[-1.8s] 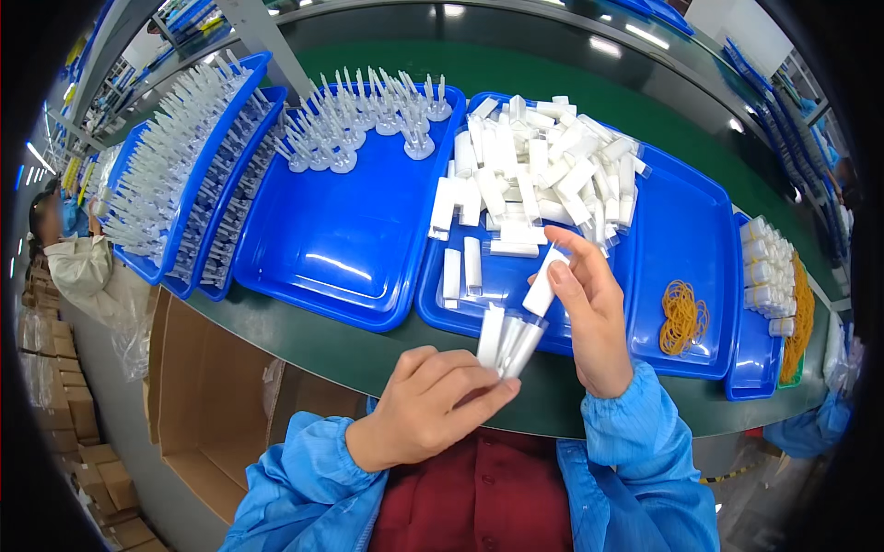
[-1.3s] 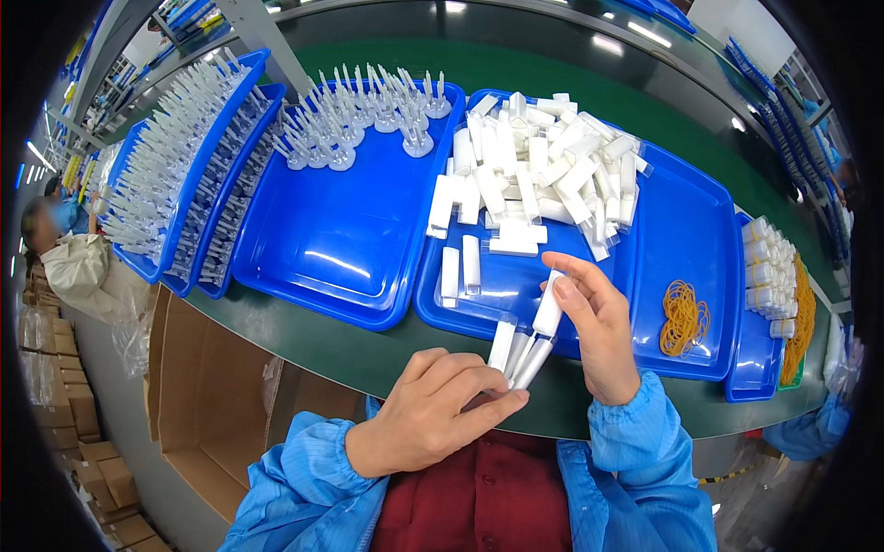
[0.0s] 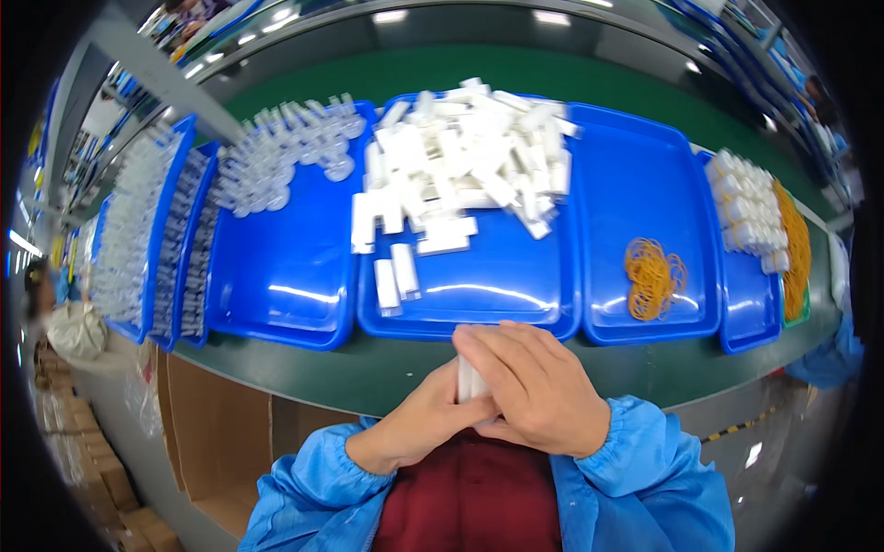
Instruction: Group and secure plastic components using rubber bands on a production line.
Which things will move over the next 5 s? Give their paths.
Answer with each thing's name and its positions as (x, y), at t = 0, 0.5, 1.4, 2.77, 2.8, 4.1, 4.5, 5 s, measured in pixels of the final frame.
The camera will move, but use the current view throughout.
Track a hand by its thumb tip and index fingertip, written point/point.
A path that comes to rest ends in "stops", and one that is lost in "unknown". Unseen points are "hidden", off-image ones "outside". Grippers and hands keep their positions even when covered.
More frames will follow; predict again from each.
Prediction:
bundle of white tubes on a clear pronged base: (474, 378) (455, 371) (450, 356) (427, 338) (421, 348) (486, 380) (779, 288) (768, 271)
yellow rubber band: hidden hidden (665, 283) (496, 384) (484, 396) hidden hidden hidden
left hand: (504, 394)/(511, 364) (500, 400)/(480, 379) (502, 368)/(477, 361) (469, 369)/(480, 357) (451, 359)/(470, 358) (424, 316)/(512, 303) (344, 280)/(355, 237) (311, 263)/(307, 245)
right hand: (473, 418)/(462, 337) (666, 286)/(669, 269) (660, 292)/(661, 293) (535, 424)/(523, 399) (532, 461)/(511, 442) (482, 405)/(480, 371) (778, 287)/(795, 282) (778, 272)/(785, 258)

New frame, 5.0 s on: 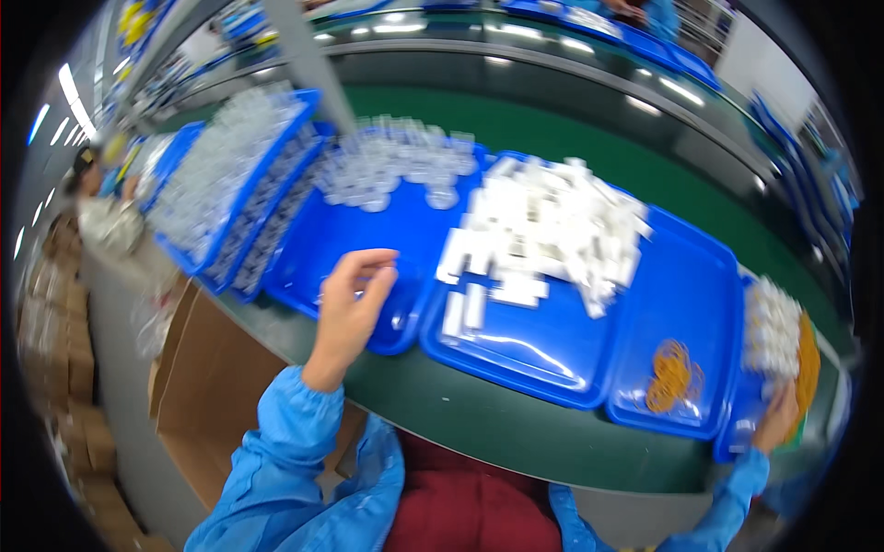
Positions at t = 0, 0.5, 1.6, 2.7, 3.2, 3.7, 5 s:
clear pronged base fitted with white tubes: hidden (366, 182) (499, 401) (459, 368) (472, 392) (470, 392) (470, 382)
white plastic tube: (514, 298) (514, 298) (558, 360) (485, 360) (501, 390) (497, 393) hidden
white plastic tube: hidden (516, 288) (516, 288) (511, 288) (528, 335) (516, 368) hidden
left hand: (389, 274)/(390, 256) (375, 212)/(378, 200) (490, 434)/(507, 421) (460, 401)/(463, 395) (472, 437)/(483, 429) (468, 437)/(484, 424) (464, 430)/(488, 415)
right hand: (782, 392)/(792, 379) (549, 323)/(539, 303) (561, 348)/(560, 311) (530, 307)/(522, 281) (532, 333)/(541, 296) (510, 374)/(528, 326) (524, 330)/(523, 300)

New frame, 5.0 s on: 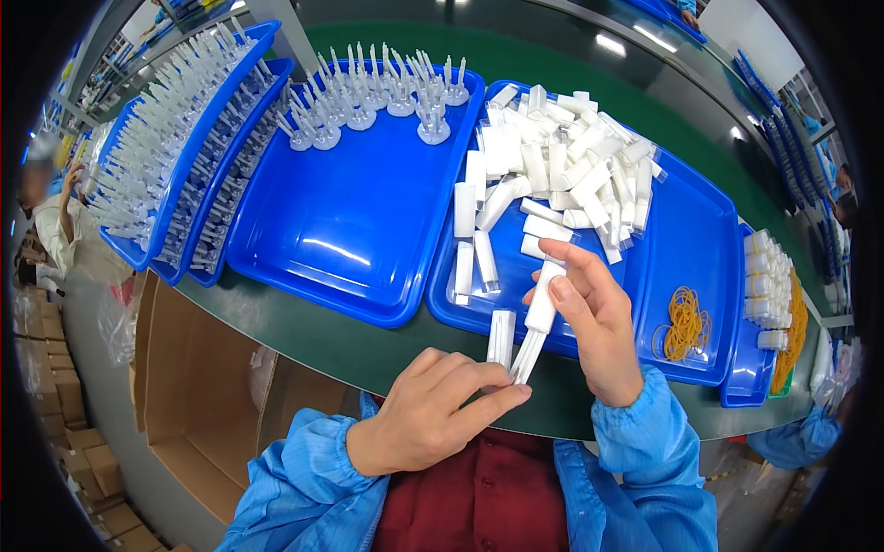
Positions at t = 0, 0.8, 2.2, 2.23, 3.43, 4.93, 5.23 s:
clear pronged base fitted with white tubes: (510, 355) (513, 360) (511, 352) (517, 351) (541, 385) (396, 324) (592, 464)
white plastic tube: (546, 297) (523, 361) hidden hidden hidden hidden hidden
white plastic tube: (485, 259) (485, 259) (534, 330) (528, 340) hidden hidden hidden
yellow rubber band: hidden hidden hidden hidden hidden (547, 352) (624, 324)
left hand: (492, 405)/(521, 386) (492, 394)/(492, 375) (488, 406)/(526, 388) (490, 402)/(523, 385) (552, 421)/(539, 394) (518, 321)/(498, 310) (612, 406)/(625, 350)
right hand: (554, 283)/(544, 247) (518, 359)/(529, 307) (528, 327)/(541, 280) (522, 336)/(538, 289) (652, 345)/(662, 320) (667, 421)/(645, 388) (647, 263)/(653, 219)

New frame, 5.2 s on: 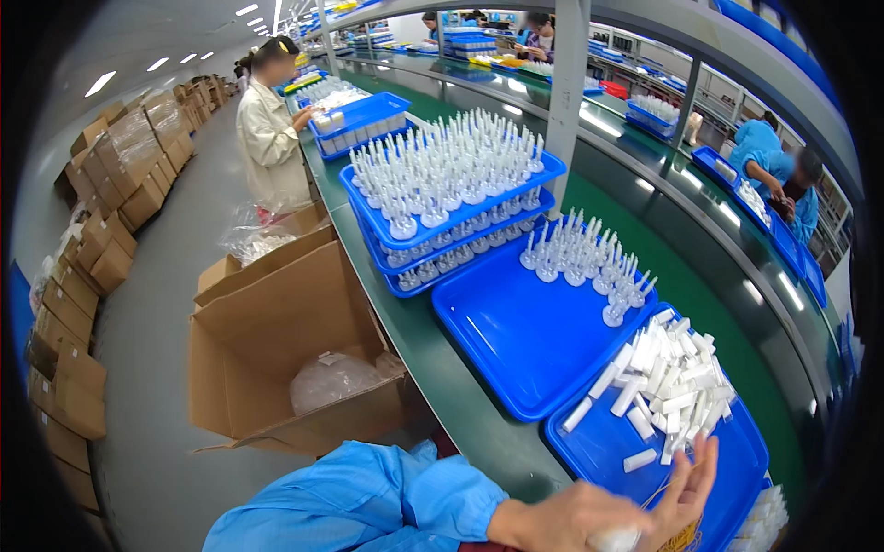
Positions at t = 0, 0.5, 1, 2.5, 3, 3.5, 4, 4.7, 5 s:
clear pronged base fitted with white tubes: (615, 538) (617, 491) (623, 489) hidden hidden hidden hidden hidden hidden
clear pronged base fitted with white tubes: (546, 264) (546, 264) (546, 264) (546, 264) (546, 264) (559, 264) (584, 501) (579, 483) (583, 460)
white plastic tube: (639, 460) (639, 460) (639, 460) (639, 460) (627, 463) (625, 486) (635, 480) (596, 483) (595, 459)
yellow rubber band: (655, 495) (600, 492) (602, 492) hidden hidden hidden hidden hidden hidden
left hand: (619, 539)/(652, 501) (615, 526)/(639, 493) (633, 505)/(665, 435) (575, 377)/(580, 354) (559, 348)/(568, 344) (547, 286)/(561, 280) (555, 516)/(576, 503) (549, 497)/(566, 489) (556, 479)/(569, 462)
right hand: (689, 465)/(708, 443) (593, 547)/(610, 521) (654, 527)/(657, 458) unknown

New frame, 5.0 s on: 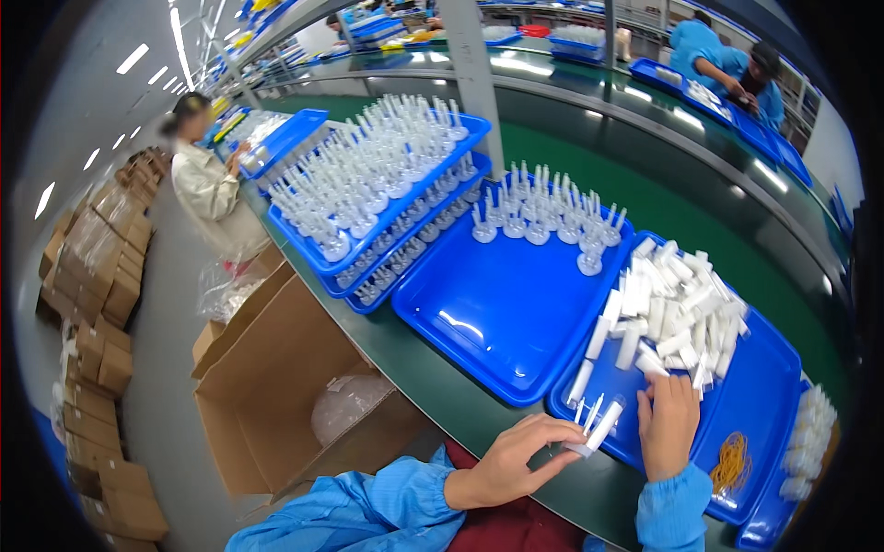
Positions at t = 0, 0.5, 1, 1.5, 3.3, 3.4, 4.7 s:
clear pronged base fitted with white tubes: (591, 428) (582, 419) (595, 420) (604, 469) (616, 476) (616, 478) (609, 439)
white plastic tube: (604, 425) (594, 416) (606, 416) (618, 468) hidden hidden hidden
white plastic tube: hidden (629, 403) (638, 424) (672, 436) (610, 465) (610, 467) (599, 427)
white plastic tube: hidden hidden hidden (673, 406) (647, 455) (647, 457) hidden
left hand: (570, 453)/(577, 434) (569, 447)/(576, 423) (575, 445)/(583, 425) (570, 486)/(595, 477) (578, 514)/(606, 502) (579, 516)/(606, 503) (571, 469)/(603, 465)
right hand: (647, 395)/(652, 377) (637, 418)/(645, 394) (641, 437)/(650, 417) (685, 409)/(668, 425) (660, 416)/(652, 435) (653, 421)/(650, 438) (671, 400)/(678, 375)

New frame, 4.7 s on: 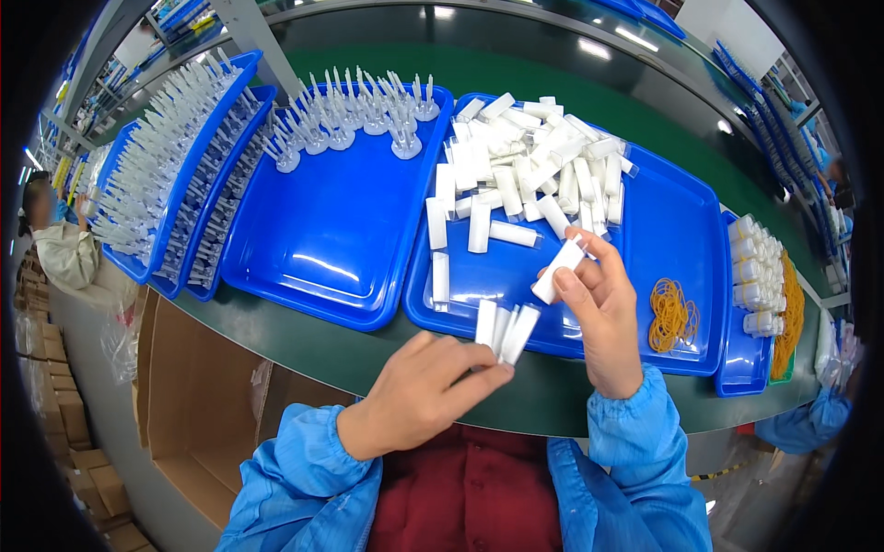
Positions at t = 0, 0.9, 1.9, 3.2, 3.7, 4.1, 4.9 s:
clear pronged base fitted with white tubes: (503, 335) (501, 360) (498, 367) (456, 313) (536, 420) (476, 352) (561, 394)
white plastic tube: (558, 270) (516, 364) hidden hidden hidden hidden hidden
yellow rubber band: hidden hidden (678, 331) (543, 337) (578, 339) (455, 374) hidden
left hand: (474, 381)/(507, 368) (522, 399)/(501, 306) (538, 396)/(524, 380) (512, 367)/(485, 340) (563, 426)/(589, 363) (521, 394)/(522, 354) (562, 401)/(575, 306)
right hand: (562, 269)/(563, 239) (508, 379)/(510, 330) (684, 332)/(688, 325) (582, 421)/(583, 361) (579, 308)/(598, 240) (537, 470)/(542, 431) (536, 422)/(561, 366)

